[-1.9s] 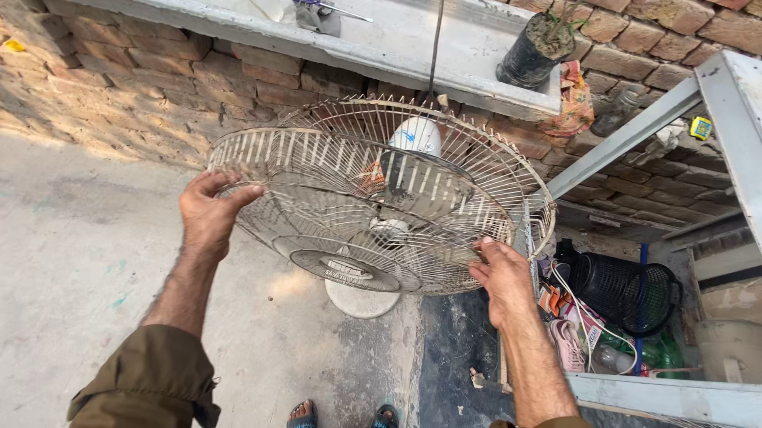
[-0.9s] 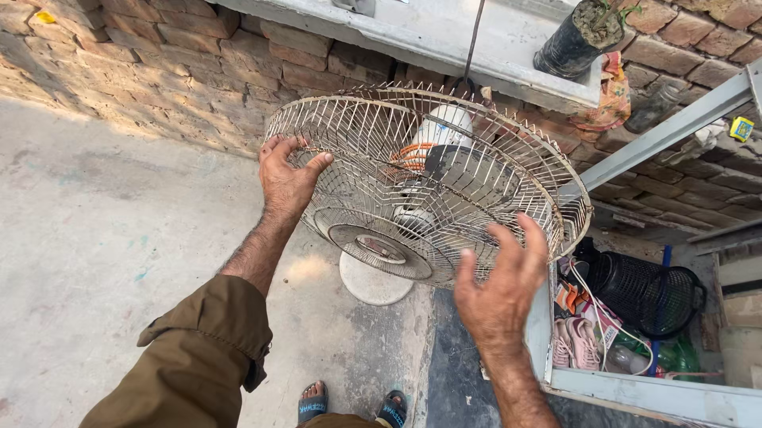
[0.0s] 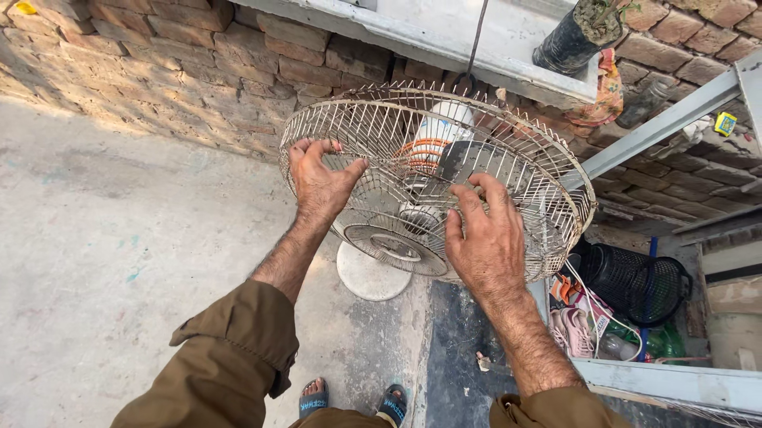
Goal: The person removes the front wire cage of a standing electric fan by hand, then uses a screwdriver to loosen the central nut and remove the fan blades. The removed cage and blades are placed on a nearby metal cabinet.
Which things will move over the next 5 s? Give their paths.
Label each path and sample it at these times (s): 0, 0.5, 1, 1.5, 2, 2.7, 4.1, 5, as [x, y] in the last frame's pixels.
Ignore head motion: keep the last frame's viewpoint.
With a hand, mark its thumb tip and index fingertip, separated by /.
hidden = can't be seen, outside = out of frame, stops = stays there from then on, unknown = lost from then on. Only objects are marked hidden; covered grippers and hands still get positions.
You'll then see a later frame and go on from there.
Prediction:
front wire fan cage: [414, 200] [415, 214] [397, 211] [393, 214] [394, 218] [372, 229] [215, 166] [105, 222]
left hand: [365, 166]/[337, 150] [358, 188]/[333, 169] [316, 179]/[297, 159] [321, 179]/[300, 162] [317, 192]/[293, 174] [291, 201]/[271, 181] [198, 150]/[146, 124] [55, 205]/outside
right hand: [454, 217]/[458, 189] [505, 261]/[537, 226] [505, 233]/[505, 224] [522, 230]/[522, 218] [506, 239]/[507, 226] [480, 262]/[479, 247] [364, 200]/[388, 163] [123, 188]/[139, 114]

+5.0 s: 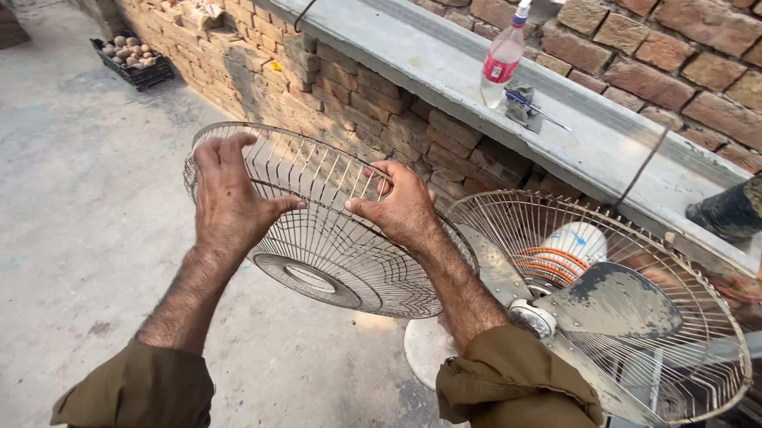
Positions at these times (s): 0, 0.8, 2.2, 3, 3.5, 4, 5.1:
front wire fan cage: [324, 228] [266, 174] outside hidden hidden outside outside
left hand: [304, 207]/[250, 132] [255, 207]/[248, 137] outside unknown
right hand: [347, 211]/[373, 167] [340, 215]/[327, 145] outside unknown

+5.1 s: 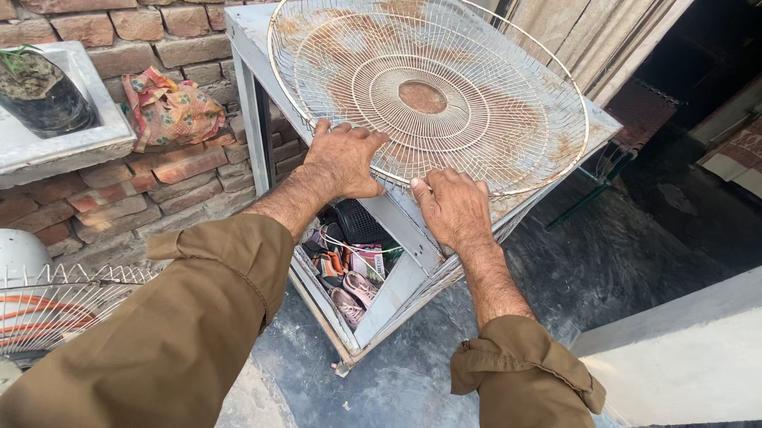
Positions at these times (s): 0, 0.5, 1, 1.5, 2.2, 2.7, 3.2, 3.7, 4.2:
front wire fan cage: [424, 95] [418, 93] [413, 93] [411, 105] [217, 116] stops
left hand: [378, 195]/[381, 140] [381, 193]/[382, 138] [352, 220]/[373, 155] [298, 251]/[301, 181] [127, 289]/[99, 231] outside outside outside outside
right hand: [417, 185]/[429, 191] [413, 185]/[427, 190] [416, 185]/[430, 190] [424, 185]/[439, 187] [214, 247]/[222, 208] outside outside outside outside

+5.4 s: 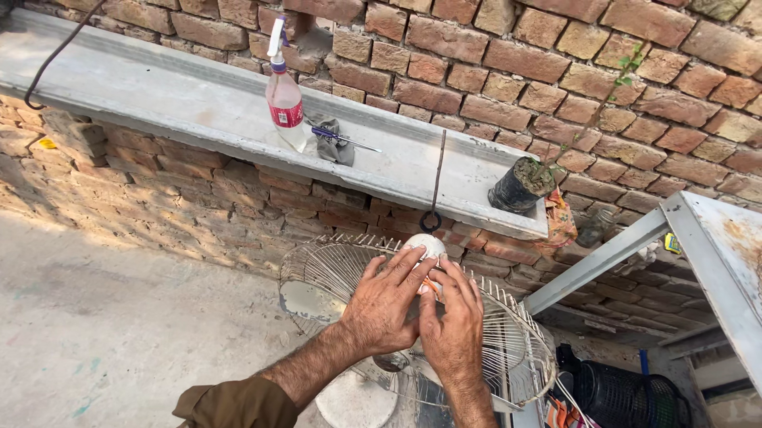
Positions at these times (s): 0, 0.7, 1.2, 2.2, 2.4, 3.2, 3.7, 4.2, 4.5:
purple-handled screwdriver: [343, 139] [343, 139] [343, 139] [344, 147] [344, 148] [342, 156] [358, 139] [365, 168] [361, 168]
left hand: [421, 317]/[428, 260] [338, 195]/[336, 163] [348, 192]/[341, 156] [359, 199]/[340, 163] [358, 200]/[341, 163] [358, 200]/[340, 165] [356, 192]/[338, 160] [349, 172]/[353, 153] [341, 169]/[341, 145]
right hand: [426, 290]/[431, 271] [346, 186]/[365, 155] [351, 178]/[365, 156] [354, 157]/[359, 159] [354, 165]/[355, 167] [362, 176]/[364, 173] [382, 157]/[385, 162] [400, 179]/[402, 179] [400, 187]/[404, 181]

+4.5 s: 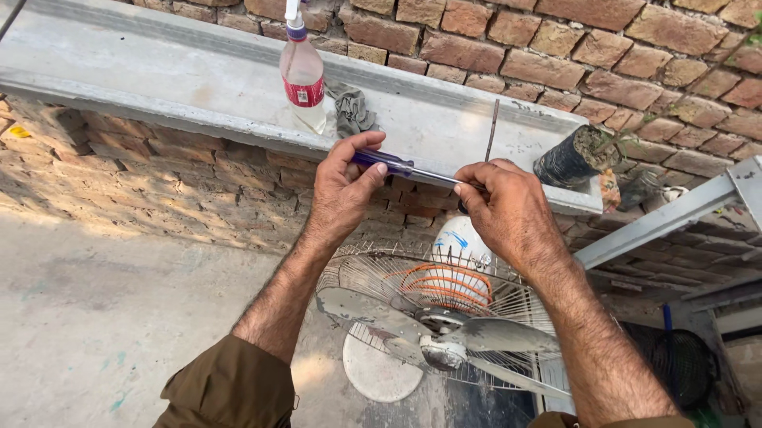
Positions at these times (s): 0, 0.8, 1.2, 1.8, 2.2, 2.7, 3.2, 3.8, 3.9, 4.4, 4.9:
purple-handled screwdriver: [411, 170] [517, 350] [587, 409] [586, 393] [549, 378] [529, 368] [520, 363] [510, 349] stops
worn gray fan blades: [443, 345] [443, 345] [441, 356] [434, 346] [427, 345] [432, 346] stops
left hand: [383, 171]/[379, 139] [516, 353]/[515, 314] [559, 367]/[565, 332] [452, 335]/[455, 308] [396, 325]/[392, 283] [421, 337]/[432, 303] [411, 328]/[416, 294] [482, 342]/[484, 310] [485, 345]/[485, 320] [482, 345]/[480, 330] [484, 348]/[481, 335]
right hand: [461, 192]/[462, 183] [490, 364]/[515, 328] [557, 385]/[565, 383] [564, 375]/[602, 358] [534, 363]/[559, 340] [519, 356]/[540, 335] [511, 349]/[528, 329] [503, 329]/[517, 310] [499, 331]/[512, 311] [491, 338]/[505, 326] [489, 338]/[502, 330]

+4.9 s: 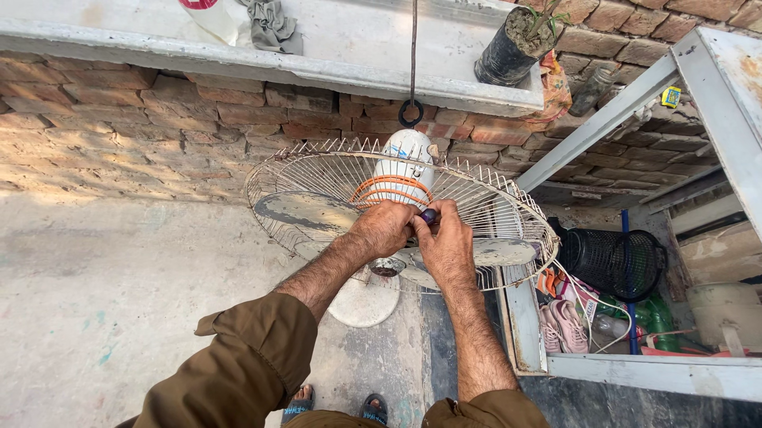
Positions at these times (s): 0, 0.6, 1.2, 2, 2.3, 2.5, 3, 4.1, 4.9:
right hand: [415, 220]/[429, 212] [415, 220]/[428, 211] [413, 222]/[423, 209] [411, 225]/[421, 208] [416, 206]/[420, 202] [425, 185]/[418, 205] [419, 183]/[416, 210] [416, 181]/[414, 203] [411, 176]/[409, 198]

